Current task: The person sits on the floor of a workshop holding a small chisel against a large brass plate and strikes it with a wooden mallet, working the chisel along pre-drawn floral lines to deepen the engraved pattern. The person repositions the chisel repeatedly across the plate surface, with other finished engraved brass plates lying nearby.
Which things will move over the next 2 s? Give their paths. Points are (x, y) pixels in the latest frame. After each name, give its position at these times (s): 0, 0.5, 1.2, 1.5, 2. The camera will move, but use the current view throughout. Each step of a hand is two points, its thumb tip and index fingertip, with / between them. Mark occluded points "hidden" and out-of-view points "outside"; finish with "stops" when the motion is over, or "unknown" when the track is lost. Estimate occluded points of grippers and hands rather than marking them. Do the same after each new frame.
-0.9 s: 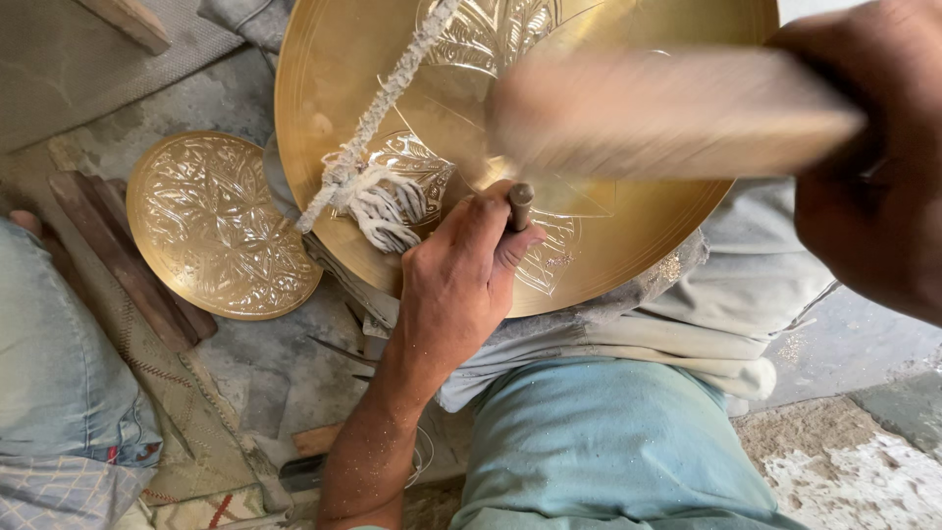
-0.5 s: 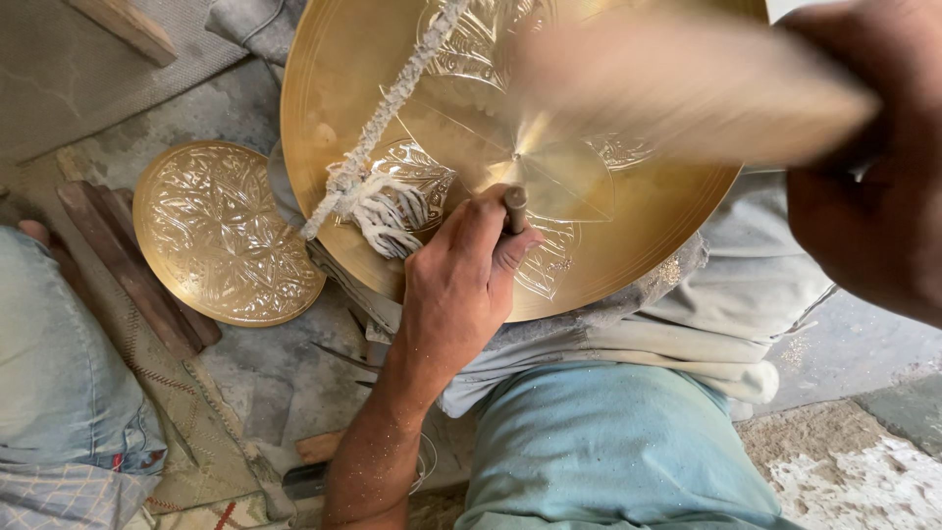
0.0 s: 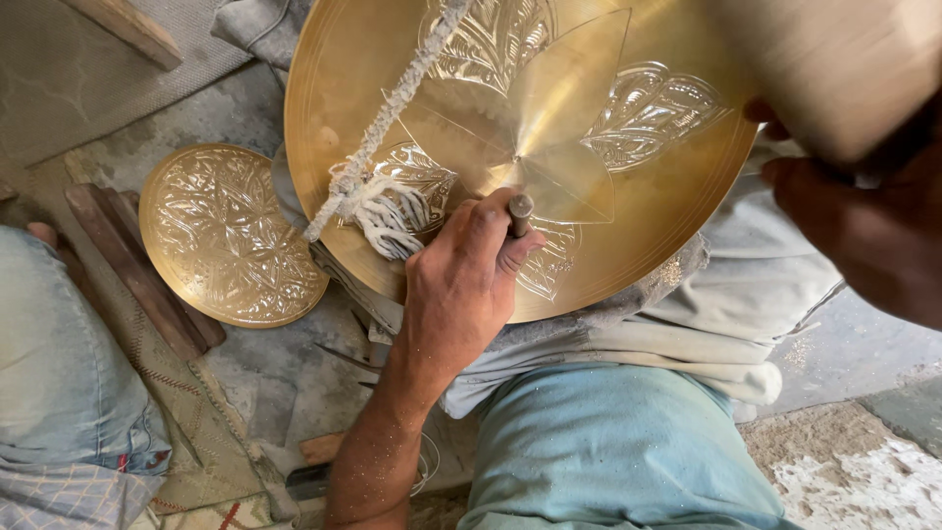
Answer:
wooden mallet: (824, 66) (693, 99) (651, 147) (719, 61) (766, 65)
right hand: (779, 165)/(752, 77) (811, 151)/(755, 67) (801, 155)/(756, 59) (778, 159)/(740, 50) (798, 160)/(779, 49)

